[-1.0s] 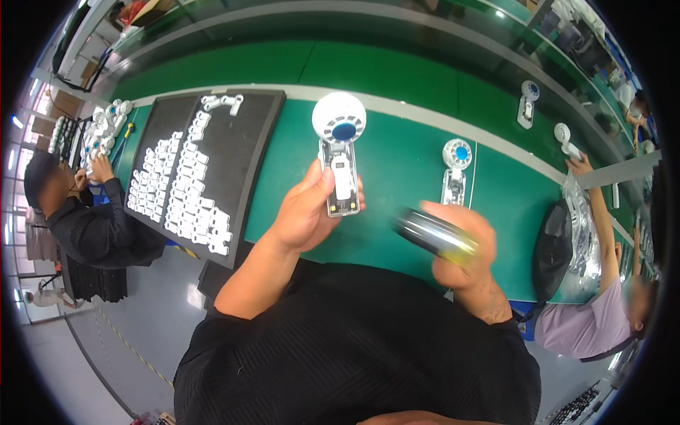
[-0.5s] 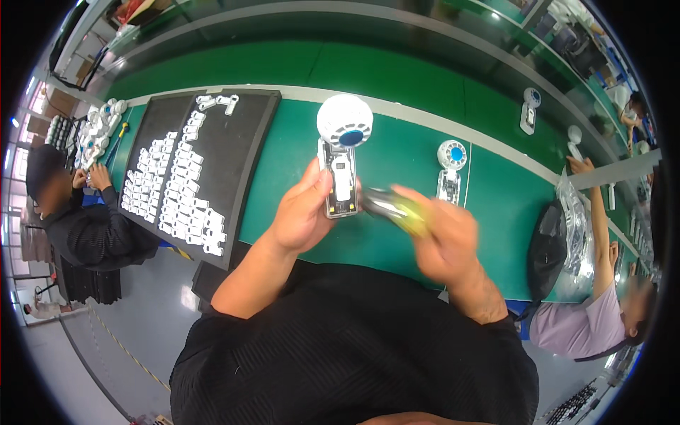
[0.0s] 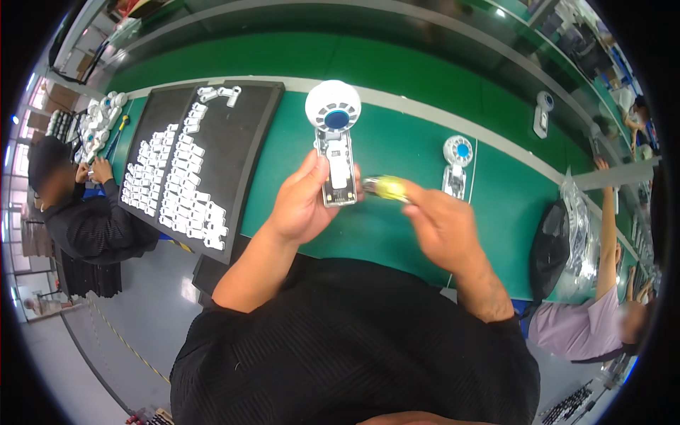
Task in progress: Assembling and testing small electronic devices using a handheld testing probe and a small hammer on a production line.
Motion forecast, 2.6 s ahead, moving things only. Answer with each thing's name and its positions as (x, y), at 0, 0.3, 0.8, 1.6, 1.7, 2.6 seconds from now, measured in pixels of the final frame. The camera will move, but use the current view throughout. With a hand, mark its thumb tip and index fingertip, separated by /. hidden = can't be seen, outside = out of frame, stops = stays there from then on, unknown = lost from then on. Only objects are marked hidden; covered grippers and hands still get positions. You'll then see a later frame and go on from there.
small hammer with black and yellow head: (399, 195) (520, 162) (507, 180) stops
left hand: (328, 157)/(345, 142) (341, 191)/(348, 152) (331, 173)/(351, 157) (329, 174)/(351, 163) (330, 173)/(350, 163) (346, 158)/(352, 151)
right hand: (412, 210)/(407, 183) (514, 177)/(516, 161) (508, 189)/(509, 181) stops

